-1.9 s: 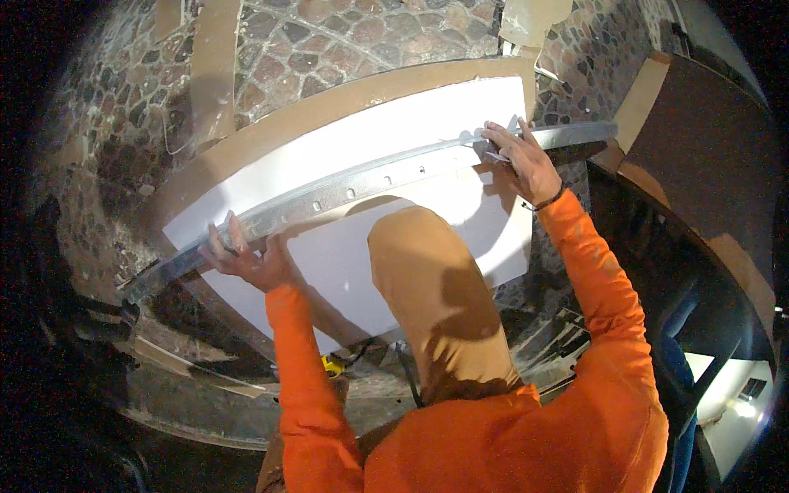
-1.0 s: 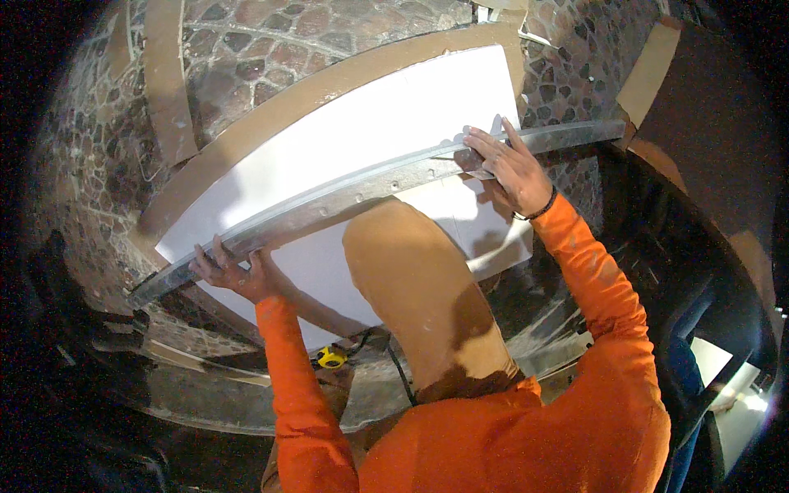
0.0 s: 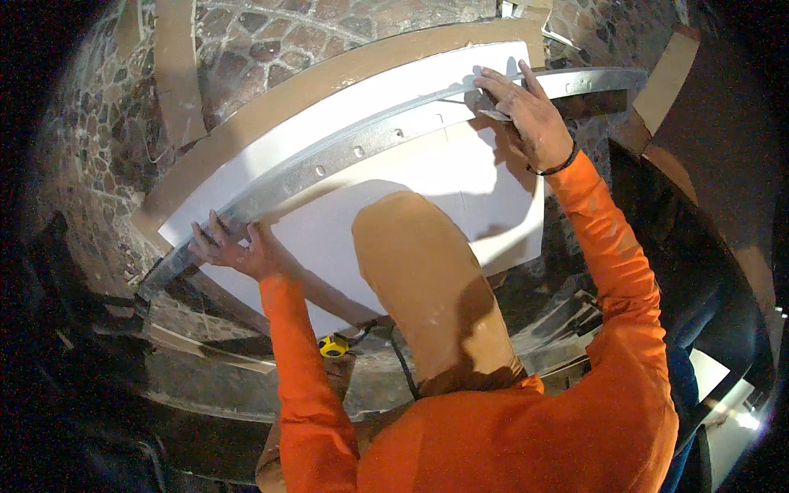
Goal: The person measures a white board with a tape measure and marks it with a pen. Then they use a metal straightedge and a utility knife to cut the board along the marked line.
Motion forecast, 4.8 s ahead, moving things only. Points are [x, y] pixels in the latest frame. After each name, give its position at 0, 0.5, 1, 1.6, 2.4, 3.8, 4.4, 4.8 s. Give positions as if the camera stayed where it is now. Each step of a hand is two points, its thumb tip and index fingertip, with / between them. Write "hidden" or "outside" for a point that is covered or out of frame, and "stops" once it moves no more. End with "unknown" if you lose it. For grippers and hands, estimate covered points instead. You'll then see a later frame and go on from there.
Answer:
long metal straightedge: [374, 139] [369, 144] [374, 141] [382, 148] [366, 171] [326, 166] [326, 166] [355, 152]
utility knife: [493, 110] [493, 112] [491, 103] [496, 126] [507, 129] [502, 120] [497, 118] [499, 108]
left hand: [252, 214]/[212, 212] [252, 216]/[212, 212] [257, 213]/[212, 208] [259, 218]/[221, 212] [264, 237]/[231, 224] [236, 203]/[207, 255] [237, 201]/[209, 255] [232, 206]/[203, 255]
right hand: [504, 125]/[487, 98] [510, 121]/[489, 99] [500, 119]/[481, 89] [498, 129]/[491, 111] [500, 143]/[500, 115] [500, 122]/[486, 96] [499, 121]/[481, 95] [494, 124]/[477, 88]

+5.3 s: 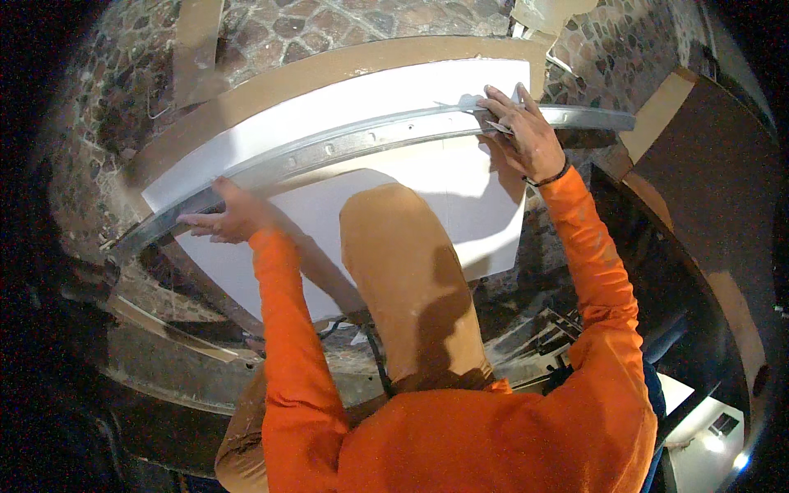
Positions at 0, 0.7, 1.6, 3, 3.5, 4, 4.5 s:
long metal straightedge: [367, 137] [365, 133] [306, 147] [345, 134] [325, 137] stops
utility knife: [496, 123] [497, 120] [507, 112] [499, 108] [497, 105] [502, 103] [503, 104]
left hand: [217, 175]/[179, 222] [213, 171]/[176, 223] [230, 164]/[186, 215] [216, 178]/[188, 209] [224, 177]/[207, 196] [218, 162]/[203, 194] [222, 161]/[204, 198]
right hand: [496, 135]/[491, 116] [503, 128]/[496, 112] [509, 115]/[496, 88] [500, 122]/[487, 89] [501, 116]/[487, 84] stops

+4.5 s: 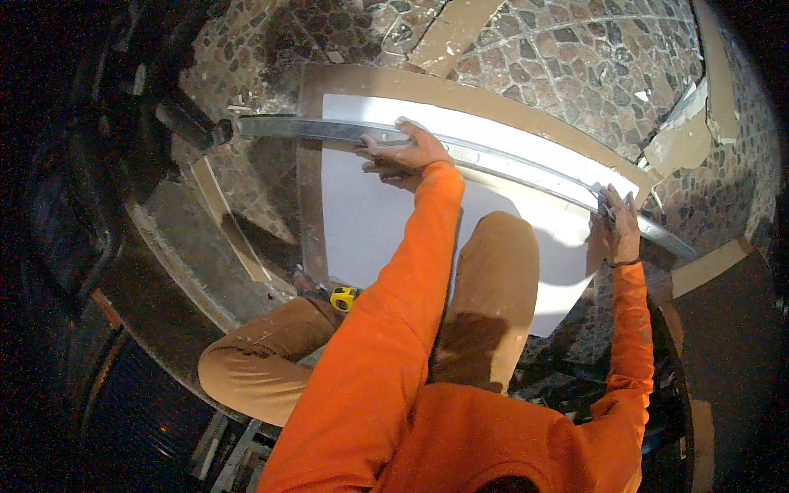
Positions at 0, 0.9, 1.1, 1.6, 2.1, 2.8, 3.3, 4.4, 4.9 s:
long metal straightedge: [483, 159] [485, 160] [485, 159] [481, 158] [411, 142] [323, 129] [322, 130] [404, 142] [421, 146]
utility knife: [607, 208] [607, 209] [608, 209] [609, 206] [359, 106] [337, 113] hidden [425, 134] [488, 151]
right hand: [604, 216]/[607, 191] [605, 216]/[607, 192] [605, 215]/[607, 192] [609, 208]/[607, 182] [381, 111]/[376, 104] [347, 124]/[353, 116] [338, 131]/[347, 121] [439, 148]/[445, 144] [503, 159]/[509, 156]

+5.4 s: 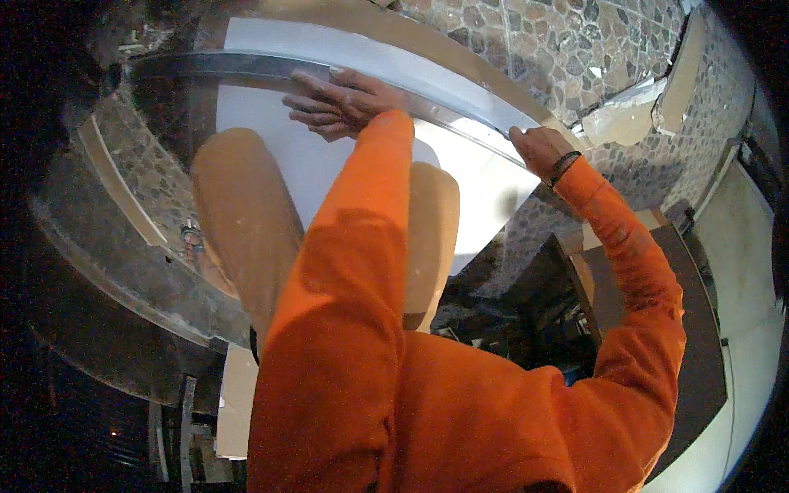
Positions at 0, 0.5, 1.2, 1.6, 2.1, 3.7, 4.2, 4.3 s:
long metal straightedge: [413, 106] [419, 105] [229, 64] [226, 62] [353, 82] [450, 104] [505, 72] [520, 60]
utility knife: [513, 138] [525, 144] [238, 49] [235, 48] [427, 95] [476, 254] [528, 173] [538, 165]
left hand: [339, 70]/[294, 80] [339, 72]/[295, 79] [349, 79]/[305, 81] [348, 81]/[306, 80] [341, 78]/[299, 78] [354, 55]/[286, 61] unknown
right hand: [516, 141]/[518, 138] [535, 151]/[537, 147] [249, 59]/[254, 53] [255, 65]/[260, 58] [442, 106]/[447, 103] [476, 246]/[486, 244] [512, 172]/[542, 158] [520, 168]/[549, 155]

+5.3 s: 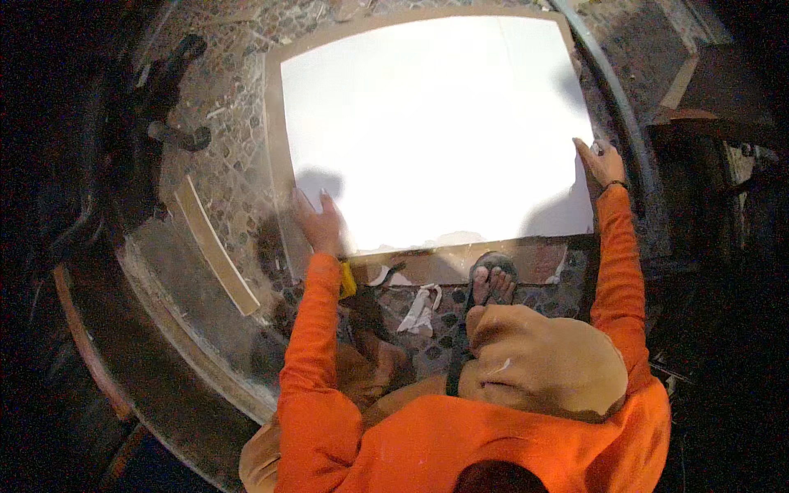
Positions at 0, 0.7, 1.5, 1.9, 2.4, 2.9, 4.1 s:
utility knife: [597, 149] [660, 129] [135, 61] [232, 230] [275, 113] [290, 57] [365, 162]
large white board with brown back: [438, 129] [414, 130] [399, 183] [371, 111] [398, 105] [407, 83] [428, 96]
narrow board strip with red stamp: hidden [591, 127] [119, 463] [211, 234] [246, 200] [265, 147] [301, 152]
left hand: [323, 192]/[296, 187] [316, 182]/[297, 174] [128, 154]/[195, 79] [200, 161]/[230, 142] [246, 159]/[249, 161] [273, 101]/[264, 84] [279, 88]/[261, 65]
right hand: [575, 141]/[593, 147] [644, 133]/[627, 132] [111, 133]/[173, 70] [242, 246]/[255, 225] [273, 124]/[278, 123] [290, 67]/[297, 65] [361, 163]/[365, 162]

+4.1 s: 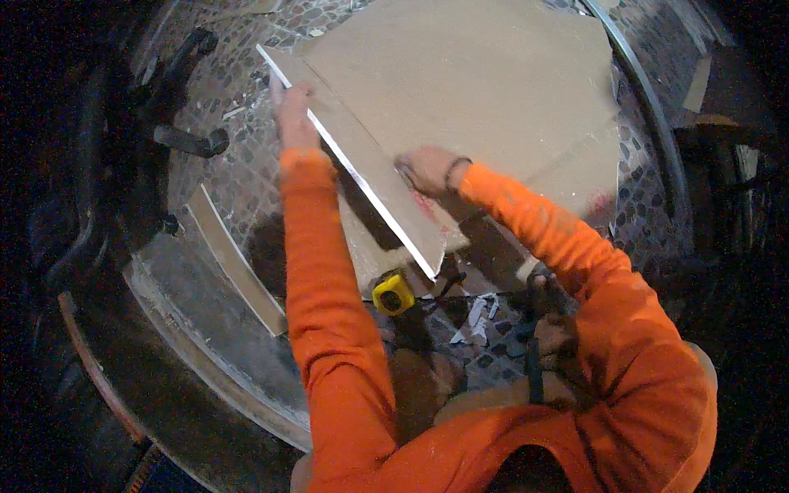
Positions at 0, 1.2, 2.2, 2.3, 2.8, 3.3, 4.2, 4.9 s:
utility knife: [403, 170] [584, 104] [607, 101] [612, 126] [631, 148] [611, 174] hidden [665, 148]
large white board with brown back: [469, 99] [474, 105] [468, 100] [460, 112] [484, 135] [491, 133] [483, 49] outside
narrow board strip with red stamp: [360, 160] [283, 186] stops
left hand: [308, 88]/[282, 64] [381, 166]/[351, 149] [420, 207]/[400, 192] [414, 227]/[397, 213] [419, 115]/[394, 86] [395, 71]/[375, 46] [431, 202]/[424, 244] unknown
right hand: [400, 172]/[403, 170] [568, 104]/[587, 95] [595, 98]/[614, 106] [598, 123]/[612, 125] [623, 178]/[637, 158] [602, 192]/[624, 178] [618, 57]/[616, 62] [694, 152]/[684, 135]

